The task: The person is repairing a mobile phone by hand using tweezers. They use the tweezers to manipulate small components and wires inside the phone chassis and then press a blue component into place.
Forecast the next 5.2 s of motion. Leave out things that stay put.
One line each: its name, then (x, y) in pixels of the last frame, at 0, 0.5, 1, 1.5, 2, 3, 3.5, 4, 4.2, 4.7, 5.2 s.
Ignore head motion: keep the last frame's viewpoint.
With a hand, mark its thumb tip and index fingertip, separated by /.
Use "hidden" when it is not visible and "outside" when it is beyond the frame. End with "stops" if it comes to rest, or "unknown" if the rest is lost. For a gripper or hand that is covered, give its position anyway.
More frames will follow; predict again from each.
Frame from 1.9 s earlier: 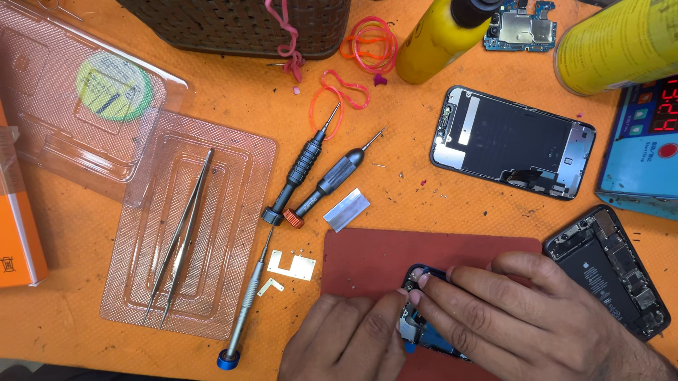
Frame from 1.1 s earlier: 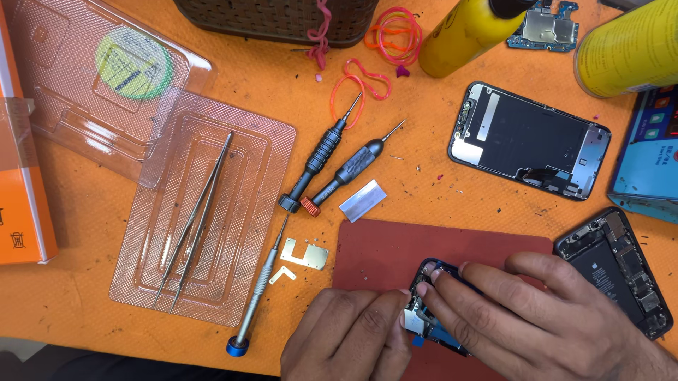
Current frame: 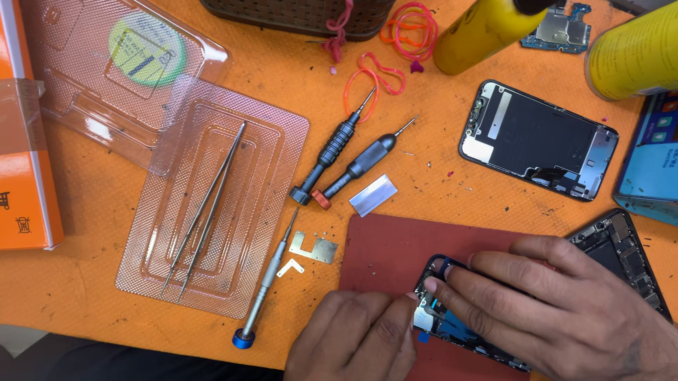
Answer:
left hand: (404, 326)/(404, 300) (410, 314)/(414, 300) (418, 301)/(410, 297) (423, 292)/(409, 283) (417, 300)/(410, 288) (423, 304)/(407, 298) (412, 293)/(402, 288) (419, 322)/(404, 308) (420, 325)/(405, 310) (430, 328)/(407, 305) (415, 297)/(403, 288)
right hand: (487, 329)/(443, 281) (483, 328)/(446, 285) (485, 314)/(445, 287) (477, 309)/(440, 283) (481, 308)/(446, 283) (466, 301)/(446, 280) (469, 303)/(444, 282) (470, 303)/(440, 286) (466, 304)/(443, 285) (470, 297)/(442, 279) (475, 298)/(440, 284)

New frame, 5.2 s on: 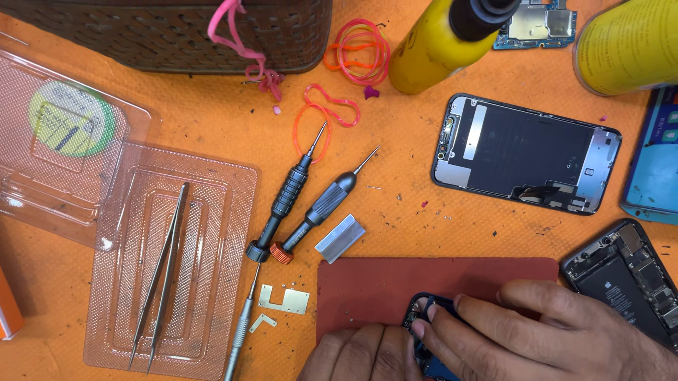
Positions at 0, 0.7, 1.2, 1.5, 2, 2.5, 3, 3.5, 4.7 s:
left hand: (406, 332)/(393, 324) (408, 329)/(396, 326) (412, 359)/(395, 345) (407, 354)/(400, 350) (418, 348)/(417, 344) (439, 374)/(414, 346) (425, 348)/(418, 344) (435, 361)/(422, 347) (423, 345)/(426, 346)
right hand: (465, 341)/(425, 328) (458, 347)/(430, 321) (464, 356)/(432, 329) (466, 354)/(433, 328) (477, 349)/(438, 331) (474, 343)/(437, 329) (477, 335)/(438, 334) (471, 345)/(435, 330) (477, 334)/(439, 338)

